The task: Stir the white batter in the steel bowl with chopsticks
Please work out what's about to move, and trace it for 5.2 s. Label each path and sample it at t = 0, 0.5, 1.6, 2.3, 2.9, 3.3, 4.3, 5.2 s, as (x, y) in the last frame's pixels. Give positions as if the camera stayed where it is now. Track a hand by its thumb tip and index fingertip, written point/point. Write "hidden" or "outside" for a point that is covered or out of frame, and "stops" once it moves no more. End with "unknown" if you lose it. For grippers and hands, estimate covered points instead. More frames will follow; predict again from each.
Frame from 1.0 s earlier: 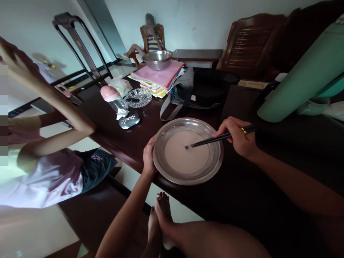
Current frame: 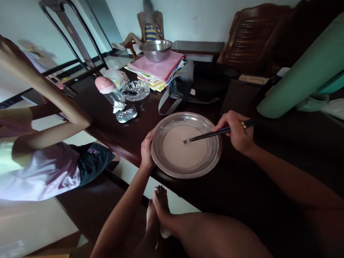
pair of black chopsticks with gold bands: (219, 132) (209, 138) (208, 139) (207, 138) (213, 140) (210, 141) (214, 139) (211, 133)
right hand: (225, 114)/(216, 132) (215, 123)/(207, 138) (214, 123)/(206, 139) (213, 125)/(205, 139) (218, 122)/(208, 138) (215, 124)/(207, 140) (217, 122)/(209, 139) (213, 123)/(206, 135)

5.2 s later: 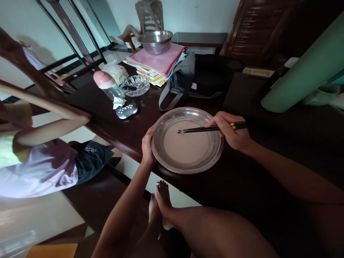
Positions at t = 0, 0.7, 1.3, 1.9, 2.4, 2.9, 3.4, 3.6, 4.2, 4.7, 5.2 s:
pair of black chopsticks with gold bands: (213, 128) (213, 127) (208, 134) (220, 132) (209, 134) (220, 129) (209, 134) (218, 130) (210, 129) (214, 137) (208, 130)
right hand: (216, 118)/(208, 130) (217, 117)/(208, 130) (213, 120)/(206, 133) (224, 114)/(213, 129) (213, 122)/(205, 134) (227, 110)/(215, 127) (215, 119)/(207, 134) (223, 114)/(211, 130) (215, 119)/(207, 132) (219, 119)/(209, 135) (213, 123)/(204, 134)

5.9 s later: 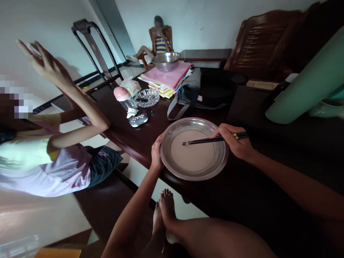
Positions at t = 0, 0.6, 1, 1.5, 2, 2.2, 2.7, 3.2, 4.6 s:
pair of black chopsticks with gold bands: (216, 139) (215, 142) (221, 139) (217, 146) (216, 136) (219, 142) (213, 137) (227, 138) (226, 139)
right hand: (220, 129)/(211, 141) (220, 130)/(213, 143) (224, 126)/(216, 140) (221, 131)/(213, 145) (221, 126)/(213, 138) (224, 123)/(216, 139) (219, 128)/(211, 139) (230, 123)/(221, 138) (230, 124)/(220, 139)

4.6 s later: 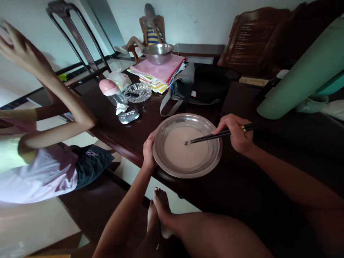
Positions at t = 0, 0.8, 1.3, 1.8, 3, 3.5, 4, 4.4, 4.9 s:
pair of black chopsticks with gold bands: (219, 135) (218, 139) (206, 135) (218, 138) (207, 140) (215, 134) (206, 140) (205, 137) (219, 136)
right hand: (224, 120)/(213, 135) (222, 122)/(212, 137) (213, 126)/(205, 138) (221, 121)/(211, 137) (213, 126)/(205, 139) (220, 122)/(209, 135) (213, 128)/(205, 140) (212, 126)/(204, 138) (221, 122)/(212, 137)

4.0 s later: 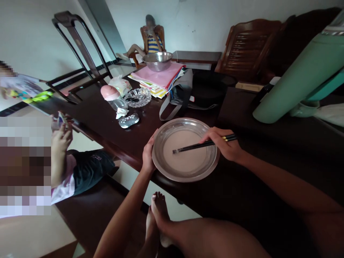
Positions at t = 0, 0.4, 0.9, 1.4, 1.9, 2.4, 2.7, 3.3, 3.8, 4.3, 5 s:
pair of black chopsticks with gold bands: (205, 144) (204, 141) (217, 140) (205, 145) (211, 137) (213, 146) (211, 147) (216, 142) (206, 143) (216, 141) (217, 141)
right hand: (211, 132)/(204, 144) (210, 131)/(203, 141) (219, 126)/(210, 141) (211, 130)/(204, 143) (214, 128)/(205, 139) (214, 132)/(206, 146) (214, 130)/(207, 144) (218, 126)/(210, 140) (211, 132)/(204, 142) (216, 126)/(209, 138) (218, 125)/(209, 140)

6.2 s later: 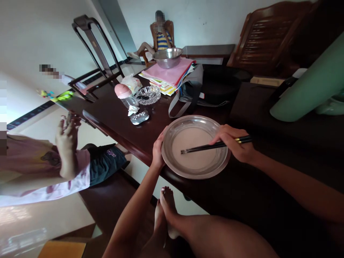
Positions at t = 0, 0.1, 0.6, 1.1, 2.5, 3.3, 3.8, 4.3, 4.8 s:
pair of black chopsticks with gold bands: (217, 145) (221, 137) (221, 143) (219, 137) (220, 139) (224, 144) (218, 139) (225, 144) (214, 141)

